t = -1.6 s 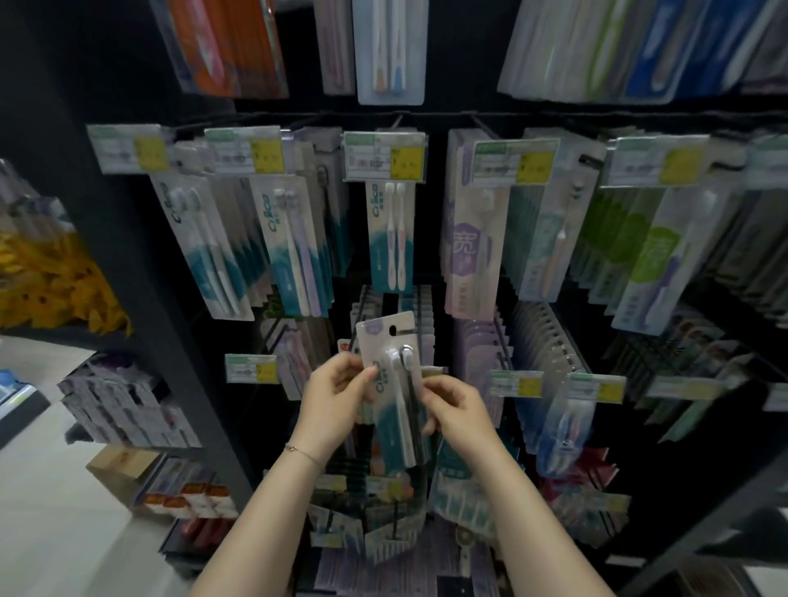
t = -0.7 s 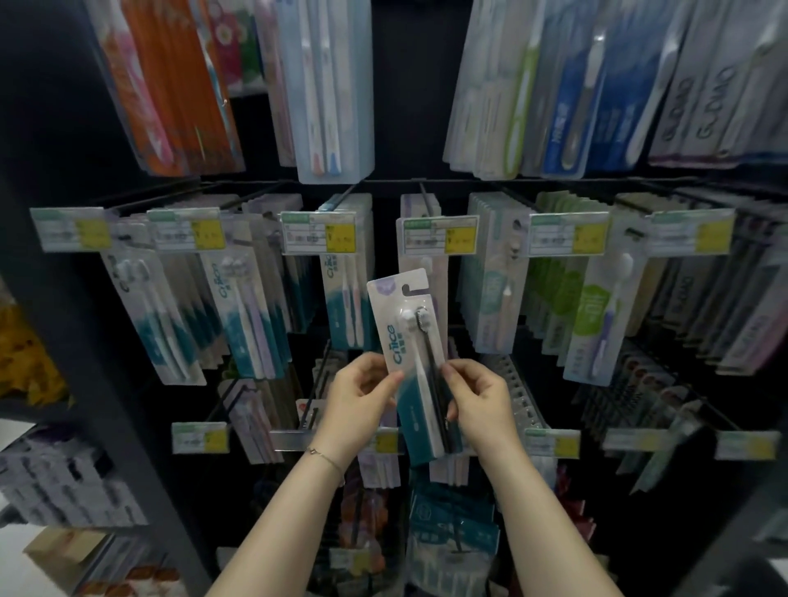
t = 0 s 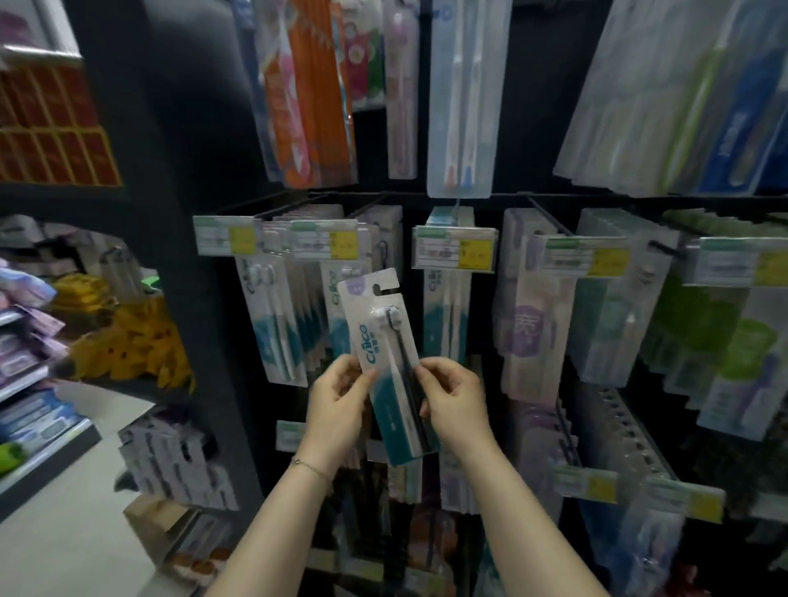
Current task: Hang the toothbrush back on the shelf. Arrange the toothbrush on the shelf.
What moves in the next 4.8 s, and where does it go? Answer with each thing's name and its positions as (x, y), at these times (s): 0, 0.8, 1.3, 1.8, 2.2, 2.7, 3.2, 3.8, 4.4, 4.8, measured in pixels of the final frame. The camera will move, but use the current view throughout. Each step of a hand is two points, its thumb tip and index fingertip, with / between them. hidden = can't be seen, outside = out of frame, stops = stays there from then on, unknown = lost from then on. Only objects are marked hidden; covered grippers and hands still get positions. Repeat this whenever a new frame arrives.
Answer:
white and teal Cnice toothbrush twin pack: (388, 367) (338, 315) (358, 322) (361, 318) (352, 310) stops
left hand: (372, 367)/(380, 364) (332, 308)/(334, 318) (352, 321)/(355, 330) (348, 372)/(348, 365) (343, 386)/(344, 380) (357, 407)/(350, 405) (382, 432)/(375, 430) (403, 430)/(396, 426) (379, 486)/(376, 484) (348, 496)/(346, 492)
right hand: (418, 365)/(409, 368) (374, 309)/(366, 307) (391, 322)/(383, 322) (396, 342)/(392, 339) (391, 373)/(388, 372) (387, 407)/(389, 402) (398, 434)/(397, 419) (414, 429)/(409, 420) (397, 494)/(395, 487) (364, 519)/(366, 509)

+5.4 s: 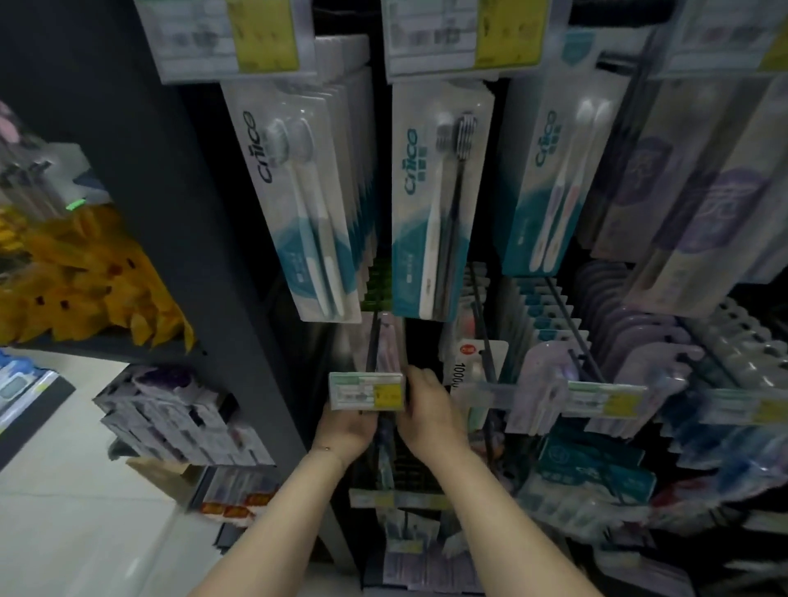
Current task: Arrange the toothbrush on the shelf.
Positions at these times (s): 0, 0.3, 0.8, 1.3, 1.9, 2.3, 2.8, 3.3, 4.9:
lilac toothbrush pack: (373, 354) (373, 355) (367, 368) (387, 449) (472, 471) (562, 475) (637, 436) (653, 418) (636, 400)
left hand: (375, 397)/(381, 396) (388, 392)/(383, 380) (365, 383)/(369, 388) (368, 424)/(373, 425) (449, 458)/(456, 450) (530, 463)/(537, 472) (593, 428)/(602, 436) (623, 408)/(628, 424) (515, 398)/(515, 397)
right hand: (399, 399)/(400, 370) (363, 366)/(383, 334) (367, 388)/(382, 354) (403, 426)/(401, 403) (487, 450)/(485, 438) (575, 455)/(575, 444) (652, 418)/(659, 421) (664, 414)/(660, 395) (546, 411)/(548, 387)

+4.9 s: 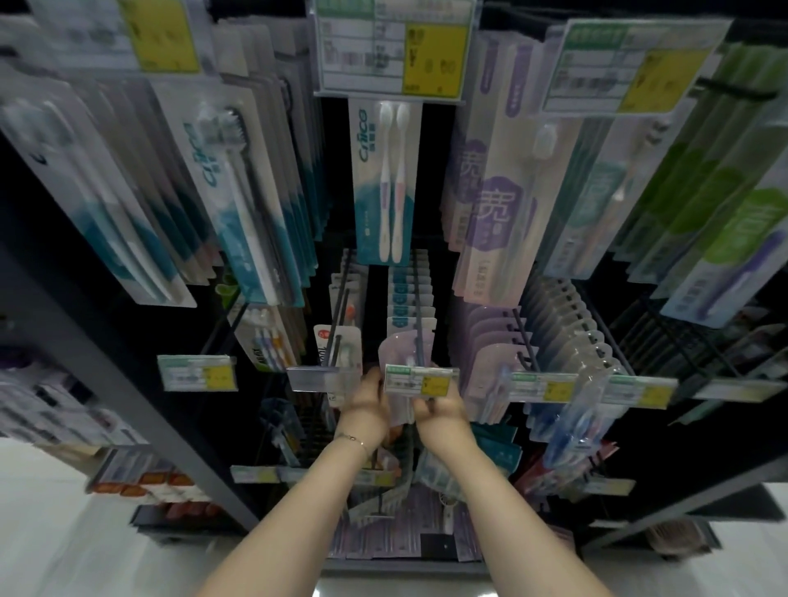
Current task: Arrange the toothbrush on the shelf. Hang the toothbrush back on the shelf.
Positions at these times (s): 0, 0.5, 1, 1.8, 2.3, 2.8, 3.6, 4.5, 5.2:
lilac toothbrush pack: (404, 373) (396, 388) (410, 430) (494, 409) (492, 410) (493, 394) stops
white Gudiao 10000 toothbrush pack: (340, 363) (340, 363) (340, 363) (340, 363) (340, 363) (340, 363) (340, 363) (340, 382) (336, 450)
left hand: (386, 381)/(390, 379) (378, 388)/(385, 379) (392, 421)/(399, 428) (483, 399)/(480, 406) (477, 409)/(467, 412) (406, 420)/(405, 412) (314, 403)/(311, 398) (334, 358)/(338, 360) (325, 408)/(336, 414)
right hand: (410, 392)/(418, 371) (408, 392)/(406, 377) (429, 415)/(425, 409) (514, 396)/(510, 398) (511, 403)/(510, 409) (452, 429)/(457, 417) (366, 407)/(375, 386) (350, 363)/(343, 367) (367, 419)/(358, 437)

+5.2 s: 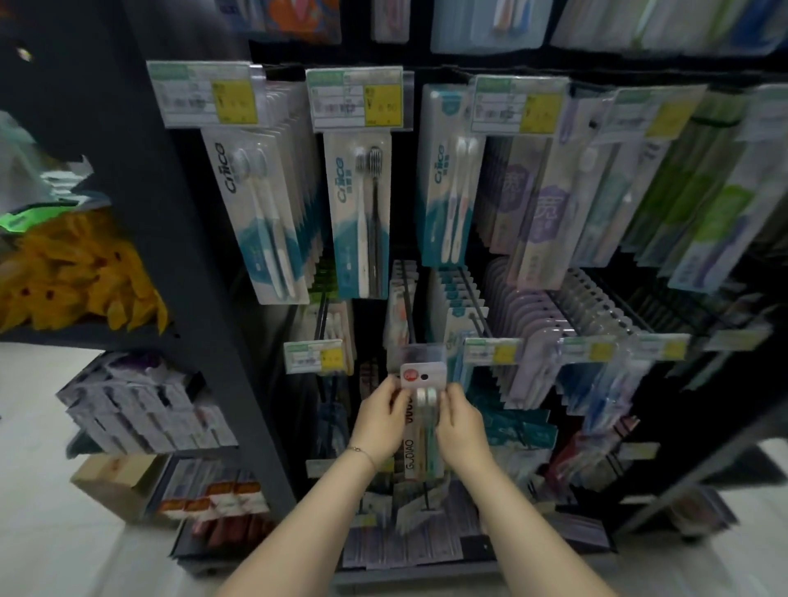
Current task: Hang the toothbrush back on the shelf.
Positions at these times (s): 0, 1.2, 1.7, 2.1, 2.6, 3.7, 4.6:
white Gudiao 10000 toothbrush pack: (422, 418) (647, 424) (678, 425) (700, 424) (715, 396) (739, 388) (738, 386)
left hand: (407, 385)/(415, 391) (643, 403)/(644, 412) (676, 401)/(676, 416) (700, 398)/(703, 410) (723, 369)/(727, 382) (765, 352)/(766, 351) (778, 334)/outside
right hand: (442, 393)/(437, 408) (681, 394)/(669, 404) (715, 394)/(704, 403) (739, 393)/(729, 399) (756, 362)/(742, 366) outside/(780, 345) outside/(781, 336)

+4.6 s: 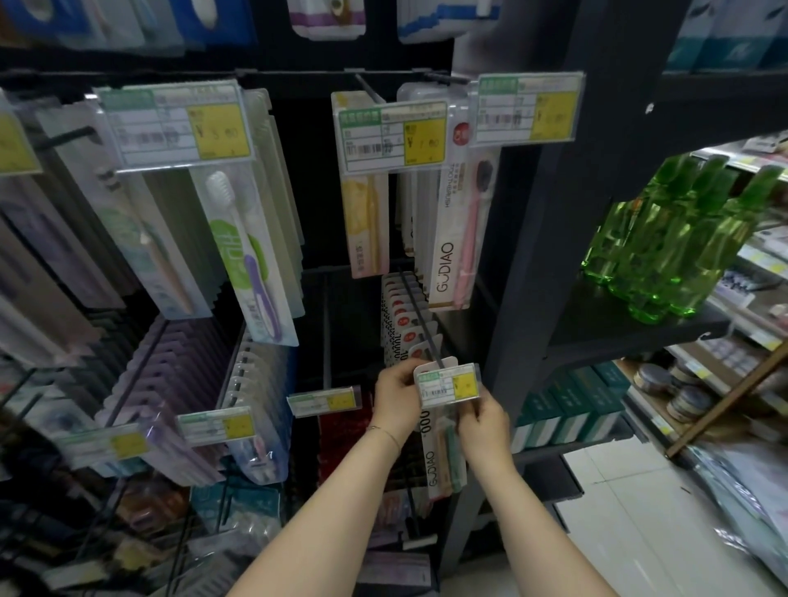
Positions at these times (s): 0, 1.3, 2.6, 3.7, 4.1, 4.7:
white Gudiao 10000 toothbrush pack: (442, 431) (427, 397) stops
left hand: (442, 377)/(443, 370) (403, 416)/(402, 402) outside outside outside outside
right hand: (463, 400)/(451, 377) (435, 411)/(437, 410) outside outside outside outside

